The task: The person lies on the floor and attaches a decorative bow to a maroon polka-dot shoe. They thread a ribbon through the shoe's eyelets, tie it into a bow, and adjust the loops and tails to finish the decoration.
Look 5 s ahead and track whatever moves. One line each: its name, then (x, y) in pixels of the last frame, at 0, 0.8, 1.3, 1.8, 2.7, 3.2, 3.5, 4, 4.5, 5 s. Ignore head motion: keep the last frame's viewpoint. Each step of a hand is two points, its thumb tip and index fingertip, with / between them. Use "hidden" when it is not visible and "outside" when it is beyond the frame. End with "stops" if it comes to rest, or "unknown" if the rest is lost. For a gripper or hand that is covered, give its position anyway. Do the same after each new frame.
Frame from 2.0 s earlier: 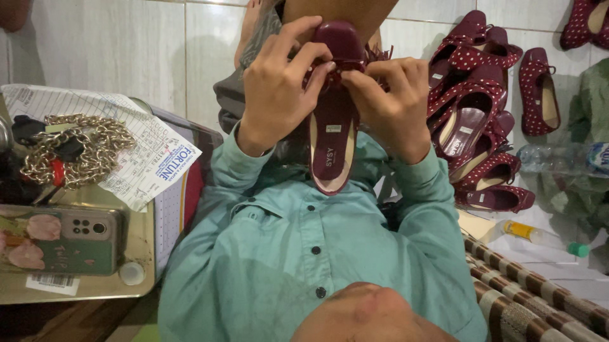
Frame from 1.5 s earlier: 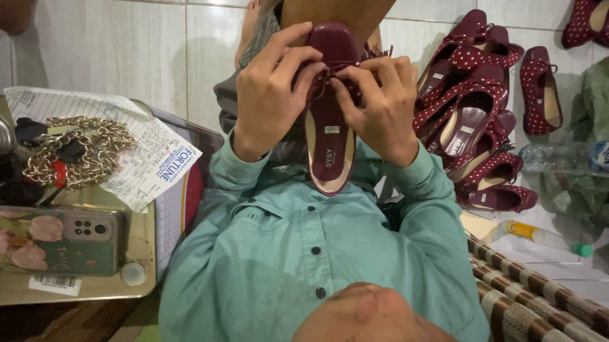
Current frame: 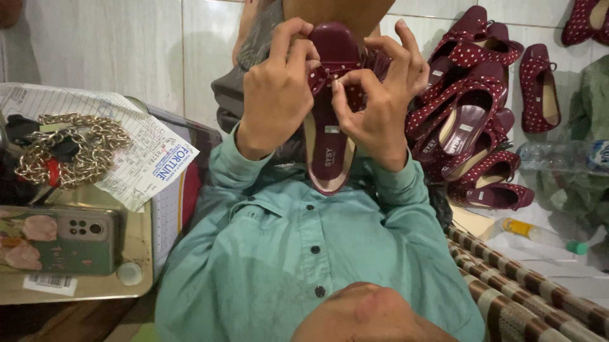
left hand: (311, 59)/(309, 56) (320, 87)/(307, 62) (317, 77)/(304, 68) (315, 95)/(314, 57) (319, 100)/(311, 65) (314, 87)/(309, 79) (312, 78)/(305, 73) (312, 81)/(307, 74) (317, 86)/(312, 68) (314, 88)/(308, 60)
right hand: (339, 85)/(347, 85) (363, 66)/(362, 58) (351, 72)/(350, 62) (350, 69)/(351, 65) (354, 61)/(363, 54) (354, 84)/(361, 76) (355, 79)/(363, 74) (345, 83)/(353, 74) stops

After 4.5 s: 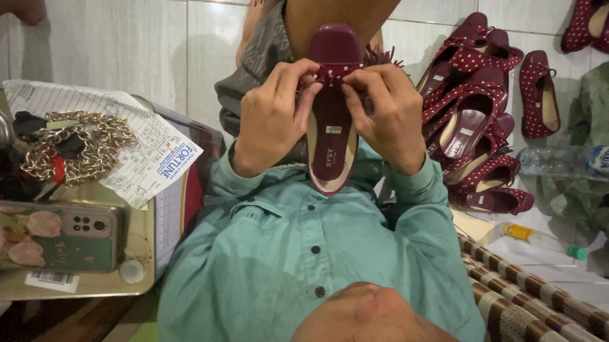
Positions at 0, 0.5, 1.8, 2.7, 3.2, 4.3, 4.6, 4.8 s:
left hand: (320, 86)/(314, 68) (317, 88)/(311, 60) (316, 85)/(313, 56) (319, 80)/(310, 54) (314, 79)/(311, 56) (320, 62)/(311, 56) (304, 67)/(317, 58) (305, 71)/(311, 63)
right hand: (345, 86)/(352, 77) (347, 84)/(352, 74) (343, 83)/(349, 73) (345, 81)/(345, 77) (357, 81)/(362, 71) (334, 84)/(343, 82) stops

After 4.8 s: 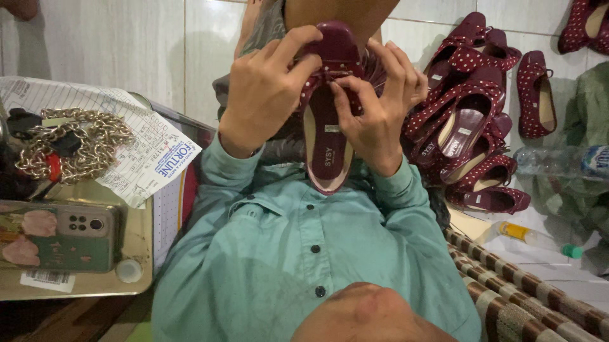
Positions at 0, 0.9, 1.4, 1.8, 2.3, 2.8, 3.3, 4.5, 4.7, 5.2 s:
left hand: (307, 69)/(313, 62) (315, 64)/(310, 61) (315, 65)/(310, 64) (314, 67)/(304, 52) (311, 82)/(301, 74) (315, 85)/(302, 65) (317, 91)/(304, 64) (314, 81)/(305, 69) (314, 79)/(311, 70) (312, 76)/(306, 68)
right hand: (334, 84)/(344, 83) (338, 89)/(348, 92) (342, 95)/(351, 99) (372, 82)/(376, 76) (350, 77)/(355, 67) (350, 67)/(358, 62) (347, 65)/(363, 59) (362, 67)/(363, 53) (334, 85)/(339, 66) (332, 78)/(330, 67)

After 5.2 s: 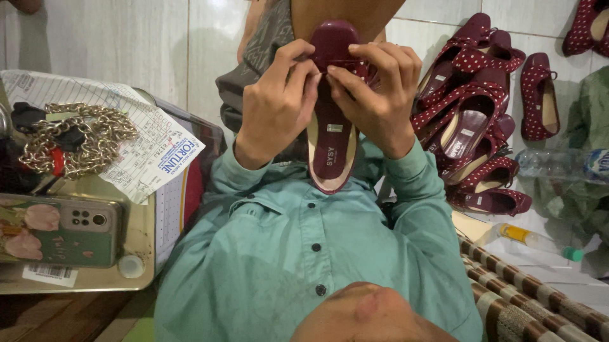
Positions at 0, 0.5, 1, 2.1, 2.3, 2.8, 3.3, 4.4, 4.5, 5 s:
maroon polka-dot flat shoe: (334, 107) (336, 108) (333, 108) (334, 108) (335, 108) (338, 107) (340, 108) (363, 107) stops
thin maroon ribbon bow: (324, 70) (333, 73) (332, 71) (334, 72) (334, 73) (332, 73) (334, 75) (365, 76) stops
left hand: (317, 76)/(311, 68) (321, 87)/(303, 55) (325, 91)/(321, 50) (323, 94)/(317, 54) (330, 97)/(313, 49) (316, 78)/(312, 71) (316, 79)/(311, 71) (290, 308)/(307, 325) (278, 316)/(296, 329) (323, 176)/(318, 165)
right hand: (337, 78)/(335, 67) (373, 59)/(372, 49) (355, 65)/(360, 62) (354, 55)/(367, 51) (371, 59)/(375, 49) (489, 268)/(500, 290) (454, 293)/(484, 326) (451, 308)/outside (449, 314)/outside (377, 148)/(392, 149)

